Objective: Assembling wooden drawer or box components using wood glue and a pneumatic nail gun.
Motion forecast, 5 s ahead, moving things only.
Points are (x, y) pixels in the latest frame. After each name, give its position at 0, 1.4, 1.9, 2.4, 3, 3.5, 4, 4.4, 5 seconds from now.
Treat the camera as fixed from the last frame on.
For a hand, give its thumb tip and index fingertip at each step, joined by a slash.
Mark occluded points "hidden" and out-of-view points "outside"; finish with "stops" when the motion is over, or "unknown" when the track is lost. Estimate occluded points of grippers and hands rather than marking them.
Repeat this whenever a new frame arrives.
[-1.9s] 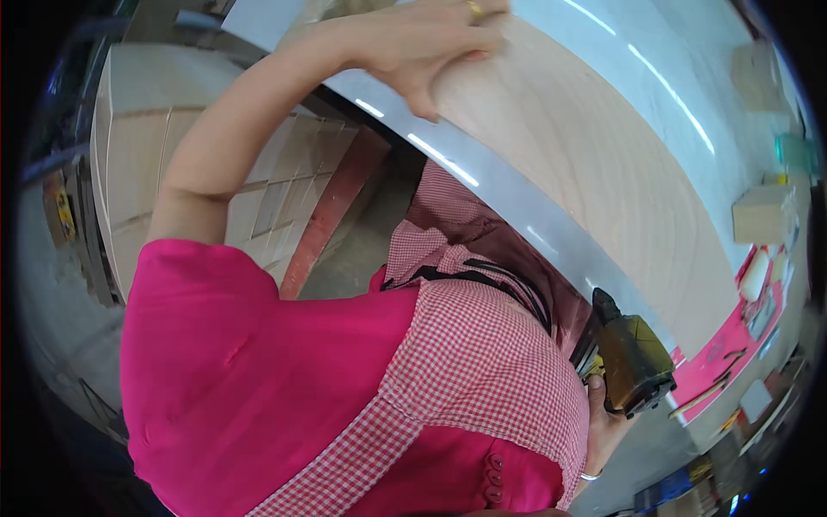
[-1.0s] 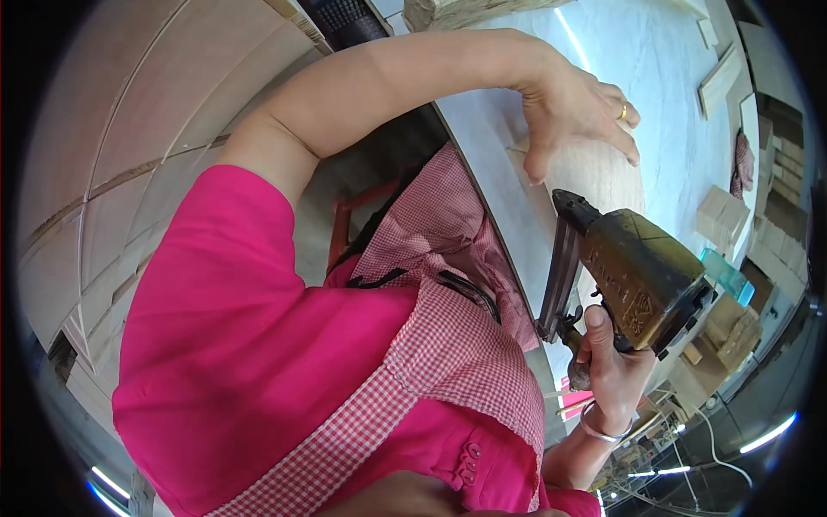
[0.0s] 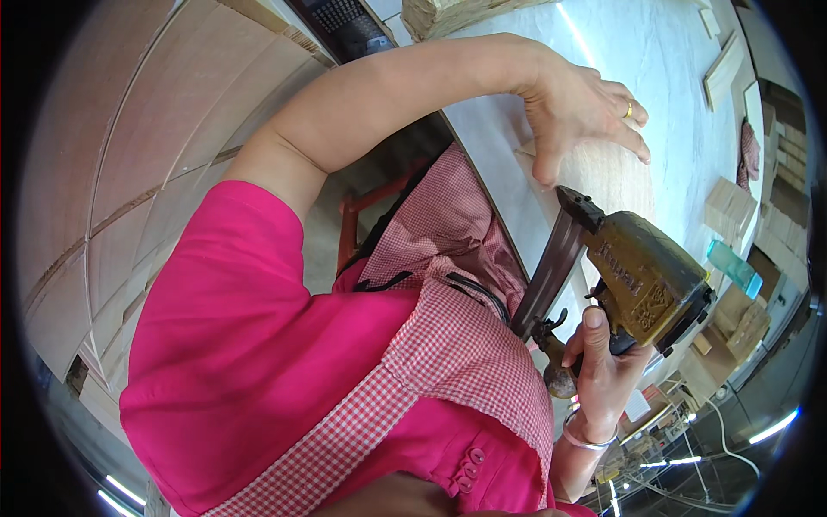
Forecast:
long plywood drawer box: (607, 187) (564, 205) (640, 195) (593, 164) (570, 185) (570, 191) (570, 198) (573, 197) (584, 210)
pneumatic nail gun: (640, 278) (604, 333) (624, 364) (593, 375) (594, 383) (605, 379) (608, 379) (607, 384) (596, 401)
left hand: (544, 172)/(643, 157) (369, 222)/(436, 117) (515, 317)/(542, 284) outside outside outside outside outside (594, 16)/outside
right hand: (593, 305)/(594, 299) (553, 360)/(586, 332) (589, 376)/(601, 369) (565, 388)/(584, 379) (569, 394)/(581, 388) (578, 392)/(594, 385) (585, 393)/(603, 381) (586, 395)/(596, 387) (574, 405)/(572, 408)

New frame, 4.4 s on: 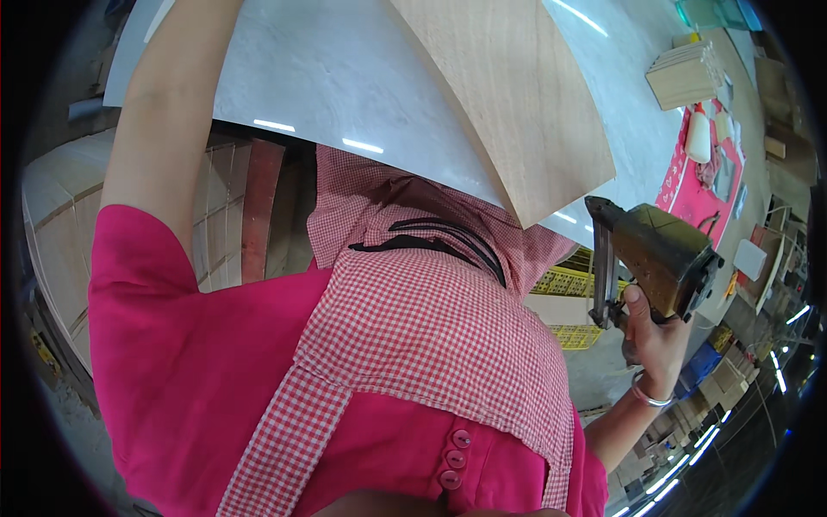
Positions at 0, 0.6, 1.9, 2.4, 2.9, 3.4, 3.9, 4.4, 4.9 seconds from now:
long plywood drawer box: (507, 80) (510, 81) (506, 75) (474, 119) (462, 144) (452, 161) (452, 165) (450, 158) (451, 148)
pneumatic nail gun: (658, 256) (670, 287) (643, 313) (677, 219) (570, 65) (442, 55) (443, 49) (455, 46) outside
left hand: outside outside outside (382, 115)/(364, 105) (394, 118)/(333, 101) (391, 134)/(361, 135) (391, 135)/(369, 133) (399, 134)/(368, 134) (399, 135)/(371, 137)
right hand: (631, 288)/(648, 268) (641, 306)/(644, 310) (617, 334)/(638, 320) (648, 257)/(658, 243) (550, 149)/(575, 117) (458, 142)/(495, 112) (462, 151)/(474, 79) (473, 143)/(507, 104) (457, 81)/(483, 37)

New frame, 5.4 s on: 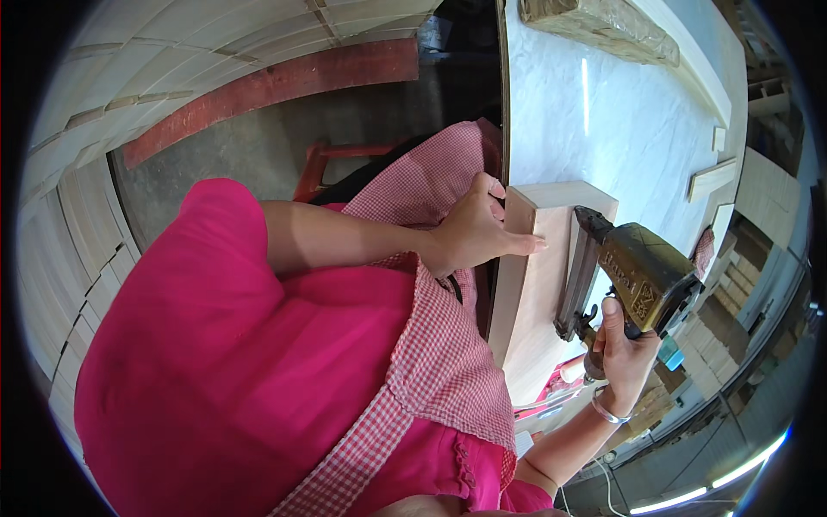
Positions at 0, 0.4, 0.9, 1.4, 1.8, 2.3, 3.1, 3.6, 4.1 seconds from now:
long plywood drawer box: (540, 284) (540, 286) (536, 263) (542, 271) (546, 260) (547, 253) (546, 248) (536, 222) (544, 236)
pneumatic nail gun: (642, 274) (641, 280) (611, 336) (601, 340) (590, 350) (583, 348) (579, 341) (597, 375) (552, 387)
left hand: (539, 252)/(497, 199) (535, 245)/(495, 195) (506, 174)/(509, 155) (532, 237)/(545, 218) (534, 230)/(541, 209) (534, 231)/(540, 207) (527, 229)/(535, 205) (527, 126)/(513, 125) (501, 256)/(513, 238)
right hand: (602, 302)/(620, 290) (604, 303)/(613, 302) (576, 354)/(600, 343) (564, 359)/(581, 354) (549, 371)/(581, 352) (542, 369)/(571, 351) (535, 362)/(560, 345) (564, 382)/(575, 373) (516, 399)/(546, 386)

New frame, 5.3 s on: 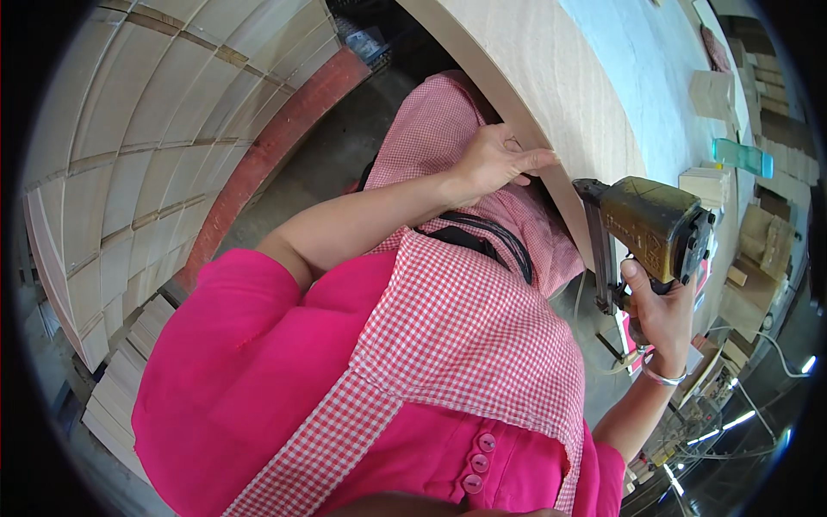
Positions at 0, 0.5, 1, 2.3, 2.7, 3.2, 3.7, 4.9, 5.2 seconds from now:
long plywood drawer box: (556, 97) (558, 95) (562, 96) (564, 96) (571, 110) (584, 99) (619, 97) (596, 77) (601, 80)
pneumatic nail gun: (650, 227) (653, 228) (658, 238) (661, 254) (689, 317) (666, 300) (649, 290) stops
left hand: (552, 156)/(537, 149) (546, 193)/(518, 180) (544, 151)/(588, 121) (545, 150)/(591, 119) (545, 144)/(586, 110) (612, 122)/(614, 94) (651, 93)/(619, 82) (594, 96)/(597, 66) (585, 35)/outside
right hand: (625, 260)/(646, 247) (628, 255)/(633, 258) (631, 266)/(636, 268) (630, 273)/(631, 275) (663, 325)/(657, 329) (645, 313)/(662, 314) (632, 299)/(652, 302) (647, 211)/(641, 221) (655, 201)/(653, 199)

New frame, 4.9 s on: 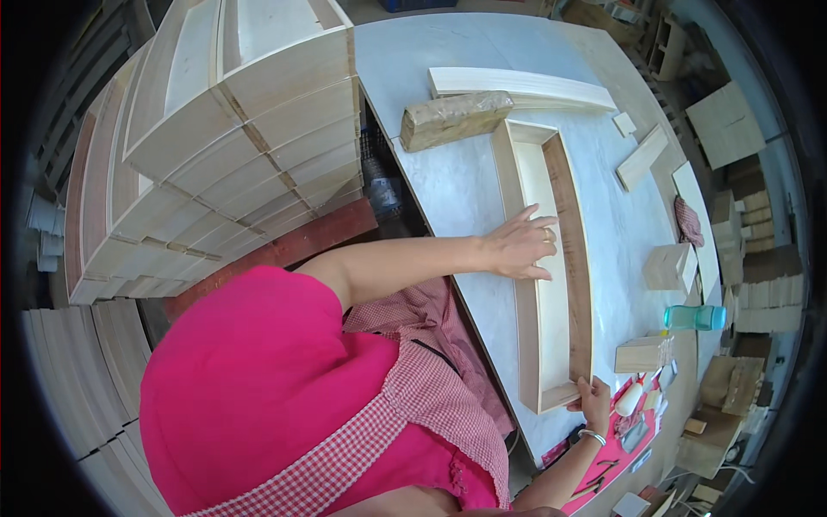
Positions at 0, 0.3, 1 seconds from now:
left hand: (538, 283)/(548, 257) (539, 233)/(540, 201) (521, 167)/(511, 140)
right hand: (581, 378)/(575, 387) (586, 370)/(587, 368) (576, 346)/(576, 357)

